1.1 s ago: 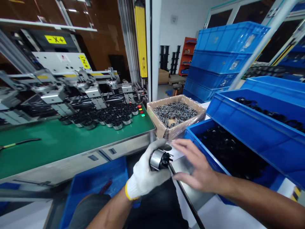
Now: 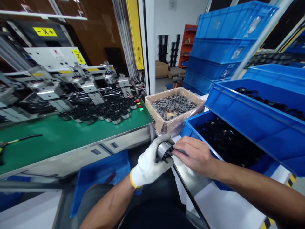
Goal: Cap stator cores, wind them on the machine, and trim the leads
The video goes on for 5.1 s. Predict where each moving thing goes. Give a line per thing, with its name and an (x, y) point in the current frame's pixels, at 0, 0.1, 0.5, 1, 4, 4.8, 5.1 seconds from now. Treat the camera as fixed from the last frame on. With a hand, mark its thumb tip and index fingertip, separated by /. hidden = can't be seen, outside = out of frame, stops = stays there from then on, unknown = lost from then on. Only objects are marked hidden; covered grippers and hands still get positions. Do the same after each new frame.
silver stator core: (163, 151) (164, 151) (186, 154) (167, 150) hidden hidden hidden
black plastic end cap: (169, 153) (169, 153) (187, 155) (167, 156) hidden hidden hidden
silver stator core: hidden hidden hidden hidden (163, 124) (155, 155) (156, 154)
left hand: (168, 162)/(167, 138) (169, 163)/(166, 137) (193, 158)/(192, 142) (177, 159)/(167, 135) (165, 121)/(164, 121) (150, 157)/(156, 138) (166, 172)/(154, 136)
right hand: (172, 149)/(172, 151) (173, 148)/(172, 150) (185, 131)/(183, 128) (172, 155)/(173, 140) (204, 132)/(201, 132) (166, 151)/(157, 149) (167, 150)/(157, 148)

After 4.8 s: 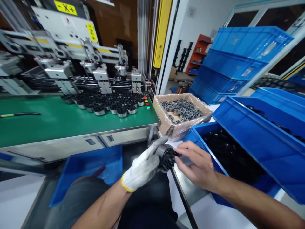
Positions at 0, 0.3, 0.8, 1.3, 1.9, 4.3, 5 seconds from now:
silver stator core: (163, 156) (163, 156) (162, 156) (161, 155) (161, 153) (162, 151) (168, 152)
black plastic end cap: (169, 158) (170, 159) (169, 159) (167, 157) (167, 154) (159, 159) (162, 152)
left hand: (160, 158)/(165, 140) (172, 176)/(162, 137) (170, 174)/(164, 141) (169, 169)/(170, 145) (169, 160)/(167, 141) (169, 174)/(168, 141) (177, 170)/(173, 142)
right hand: (179, 155)/(172, 151) (178, 154)/(170, 150) (176, 157)/(168, 153) (173, 157)/(169, 152) (174, 155)/(168, 147) unknown

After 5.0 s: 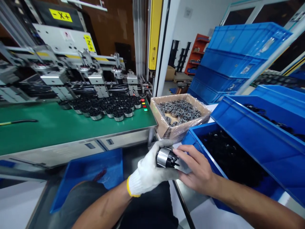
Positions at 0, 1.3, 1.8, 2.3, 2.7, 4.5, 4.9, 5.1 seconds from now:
silver stator core: (163, 157) hidden (172, 165) (175, 162) (170, 158) hidden hidden hidden
black plastic end cap: (157, 156) hidden (172, 156) (175, 152) (170, 151) hidden hidden hidden
black plastic end cap: (172, 160) hidden (171, 174) (175, 170) (169, 166) hidden hidden hidden
silver stator core: hidden hidden hidden hidden hidden hidden (174, 124) (158, 143)
right hand: (178, 163)/(174, 151) (188, 165)/(188, 148) (178, 166)/(177, 155) (183, 163)/(180, 154) (177, 161)/(178, 147) (209, 157)/(207, 157) (205, 143)/(200, 143) (213, 138)/(211, 140)

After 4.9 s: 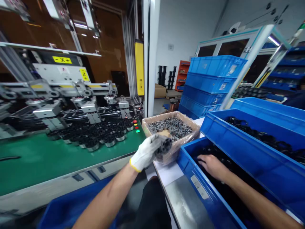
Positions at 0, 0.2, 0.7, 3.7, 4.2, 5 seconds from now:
silver stator core: (165, 146) (147, 171) (149, 178) (140, 181) (140, 179) (153, 181)
black plastic end cap: hidden hidden (161, 195) (137, 189) (141, 186) (146, 181)
black plastic end cap: hidden hidden hidden hidden (195, 155) (160, 185)
left hand: (163, 136)/(167, 140) (133, 165)/(152, 156) (139, 172)/(154, 157) (133, 183)/(145, 168) (144, 202)/(147, 159) (157, 202)/(156, 162)
right hand: (200, 161)/(196, 160) (206, 154)/(205, 156) (168, 186)/(161, 186) unknown

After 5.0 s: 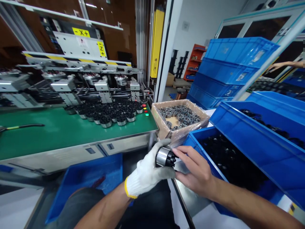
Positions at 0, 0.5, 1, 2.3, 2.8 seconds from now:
silver stator core: (163, 156) (162, 160) (161, 160) (181, 143) (176, 165)
black plastic end cap: (157, 156) (157, 159) (155, 159) (174, 143) (178, 156)
black plastic end cap: (171, 159) (170, 163) (167, 162) (188, 143) (174, 173)
left hand: (167, 172)/(166, 142) (167, 174)/(165, 144) (170, 175)/(165, 144) (178, 155)/(175, 142) (178, 184)/(178, 147)
right hand: (174, 164)/(172, 151) (172, 169)/(170, 155) (174, 168)/(169, 154) (188, 157)/(188, 141) (178, 166)/(178, 153)

